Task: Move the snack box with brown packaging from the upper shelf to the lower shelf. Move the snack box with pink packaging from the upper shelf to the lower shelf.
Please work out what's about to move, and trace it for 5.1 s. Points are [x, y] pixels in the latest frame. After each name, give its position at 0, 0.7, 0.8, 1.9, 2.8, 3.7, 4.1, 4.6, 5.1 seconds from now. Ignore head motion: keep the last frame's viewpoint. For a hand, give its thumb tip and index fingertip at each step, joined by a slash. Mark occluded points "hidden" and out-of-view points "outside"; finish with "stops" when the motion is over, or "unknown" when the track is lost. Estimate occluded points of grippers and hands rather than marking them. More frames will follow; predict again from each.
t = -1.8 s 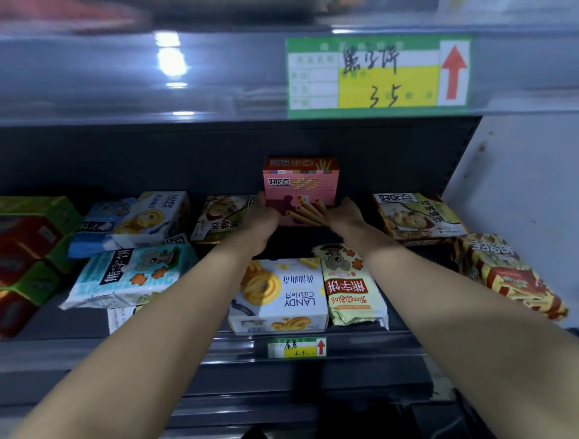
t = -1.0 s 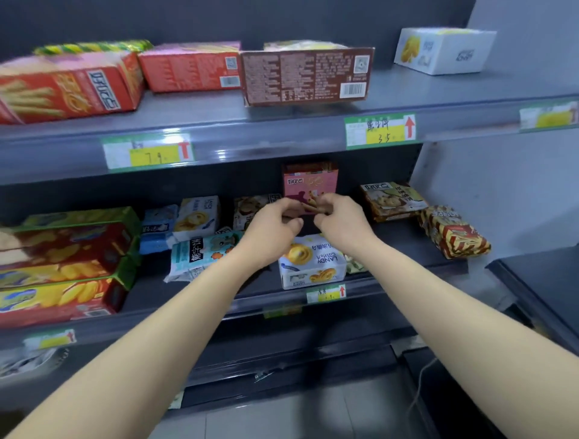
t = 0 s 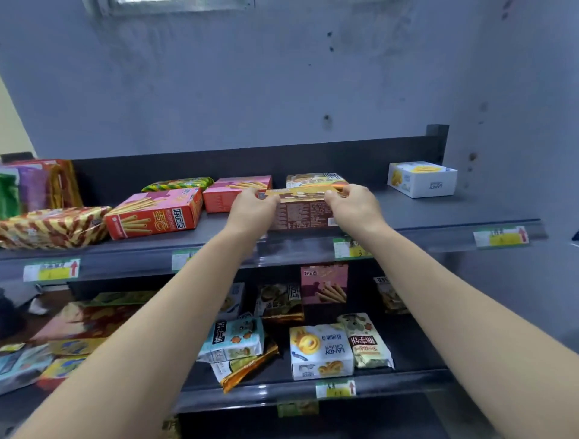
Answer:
brown egg roll box: [304, 206] [308, 194] [315, 199] [367, 362] [328, 281] [332, 293] [336, 327] stops
left hand: [276, 192]/[271, 195] [273, 214]/[273, 201] [276, 226]/[271, 206] [330, 377]/[339, 376] [322, 300]/[317, 288] [318, 309]/[317, 296] [326, 339]/[326, 316] [256, 268]/[260, 242] [117, 211]/[110, 194]
right hand: [328, 188]/[330, 198] [349, 201]/[353, 194] [354, 213]/[363, 200] [396, 370]/[385, 362] [337, 289]/[341, 282] [348, 306]/[345, 300] [345, 337]/[344, 310] [275, 269]/[276, 237] [166, 212]/[181, 207]

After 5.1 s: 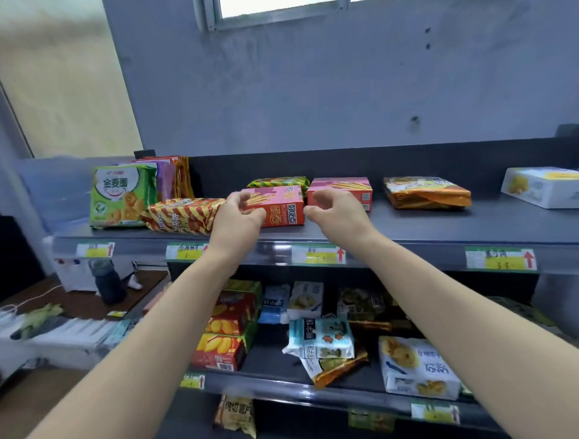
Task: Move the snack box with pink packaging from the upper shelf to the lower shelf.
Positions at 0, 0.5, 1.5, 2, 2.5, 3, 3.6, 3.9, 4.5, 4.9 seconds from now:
pink egg roll box: [273, 205] [274, 206] [287, 196] [295, 189] [380, 312] [431, 307] [415, 299] [424, 304] [421, 308] [423, 310]
left hand: [263, 203]/[253, 187] [253, 201]/[244, 192] [254, 190]/[250, 186] [280, 225]/[267, 212] [371, 346]/[345, 331] [414, 325]/[412, 318] [395, 313]/[398, 306] [404, 312]/[408, 307] [400, 318]/[404, 315] [401, 316]/[407, 315]
right hand: [306, 206]/[312, 203] [283, 199]/[290, 202] [302, 200]/[303, 195] [335, 215]/[340, 183] [435, 337]/[445, 319] [476, 335]/[470, 306] [445, 321]/[433, 299] [450, 330]/[447, 302] [454, 333]/[454, 302] [447, 332]/[458, 323]

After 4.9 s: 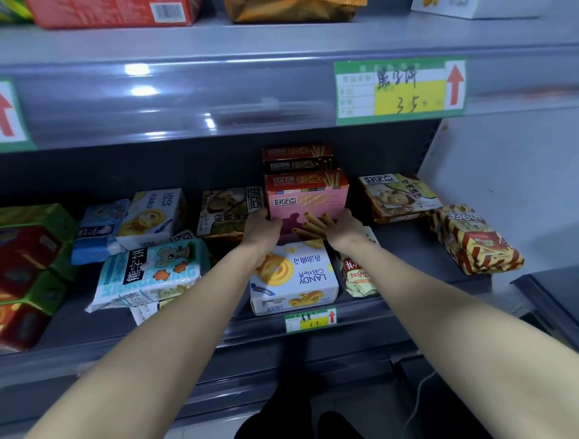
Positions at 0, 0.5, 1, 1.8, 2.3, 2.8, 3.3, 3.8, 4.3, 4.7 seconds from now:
pink egg roll box: [113, 13] [113, 13] [113, 13] [113, 13] outside outside hidden [354, 142] [348, 221] [316, 194]
left hand: [274, 219]/[284, 216] [282, 230]/[287, 214] [290, 262]/[303, 210] outside outside outside unknown
right hand: [330, 227]/[344, 212] [341, 235]/[333, 228] [338, 252]/[323, 204] outside outside outside unknown

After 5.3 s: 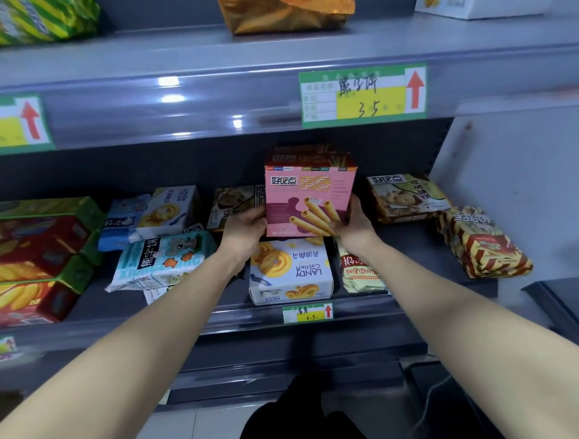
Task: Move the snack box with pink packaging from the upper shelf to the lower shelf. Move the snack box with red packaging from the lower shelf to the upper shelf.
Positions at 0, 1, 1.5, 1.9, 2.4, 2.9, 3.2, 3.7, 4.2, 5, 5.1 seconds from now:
pink egg roll box: [308, 198] [332, 201] [316, 219] [315, 220] [320, 217] stops
white Landy cookie box: [291, 270] [268, 274] [228, 276] [223, 279] stops
cream bear biscuit bag: [362, 270] [374, 264] [376, 258] stops
light blue bear biscuit bag: [164, 259] [164, 259] [135, 265] stops
orange and white snack packet: [159, 293] [159, 293] [147, 291] stops
left hand: [266, 221]/[271, 205] [313, 256]/[282, 206] [286, 243]/[280, 233] [283, 234]/[280, 236] [271, 254]/[267, 237] [164, 311]/[168, 280] [73, 318]/[87, 281] outside outside outside outside
right hand: [338, 223]/[341, 197] [349, 226]/[369, 192] [345, 228]/[354, 213] [341, 227]/[353, 226] [320, 242]/[332, 243] [194, 278]/[214, 253] [105, 284]/[134, 257] outside/[7, 264] outside outside outside

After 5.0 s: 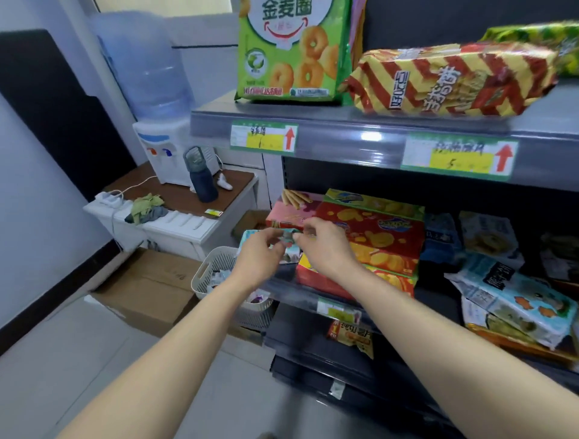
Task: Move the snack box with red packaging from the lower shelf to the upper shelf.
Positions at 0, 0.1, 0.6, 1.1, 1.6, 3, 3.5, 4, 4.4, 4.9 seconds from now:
pink egg roll box: [293, 210] [293, 210] [291, 207] [295, 206] [286, 203] [494, 321] outside outside outside outside
left hand: [282, 240]/[282, 230] [262, 231]/[264, 222] [264, 217]/[267, 216] [271, 215]/[266, 225] [266, 205]/[262, 210] [493, 305]/[432, 259] outside outside outside outside
right hand: [295, 232]/[300, 226] [273, 226]/[282, 221] [275, 213]/[296, 214] [289, 219]/[303, 221] [291, 209]/[295, 210] [563, 310]/outside outside outside outside outside

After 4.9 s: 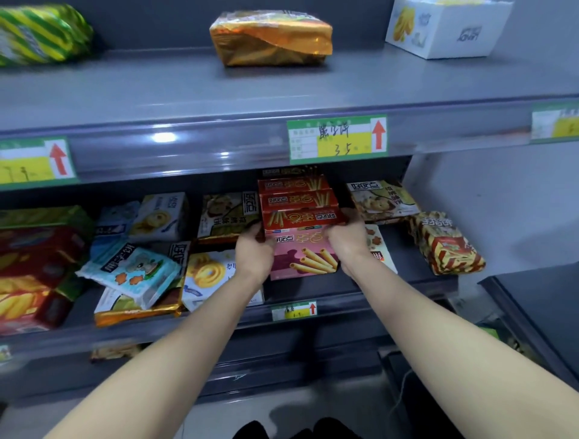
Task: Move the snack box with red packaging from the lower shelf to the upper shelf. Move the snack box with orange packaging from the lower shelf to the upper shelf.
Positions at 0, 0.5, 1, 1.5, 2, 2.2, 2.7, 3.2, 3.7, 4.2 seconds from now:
light blue bear biscuit bag: [130, 272] [130, 272] [130, 272] [130, 272] [130, 272] [130, 272] [130, 272] [130, 272] [130, 272] [117, 266]
left hand: [271, 239]/[274, 226] [270, 239]/[264, 227] [257, 254]/[250, 241] [152, 286]/[158, 271] [67, 311]/[83, 288] [38, 314]/[56, 290] [15, 326]/[27, 303] [63, 325]/[74, 311] [98, 306]/[103, 287] [90, 300]/[95, 296]
right hand: [319, 230]/[328, 213] [324, 232]/[335, 222] [303, 230]/[305, 214] [192, 262]/[197, 245] [112, 296]/[128, 272] [94, 296]/[111, 273] [110, 291]/[126, 270] [146, 308]/[155, 298] [149, 311]/[146, 287] [147, 298]/[158, 291]

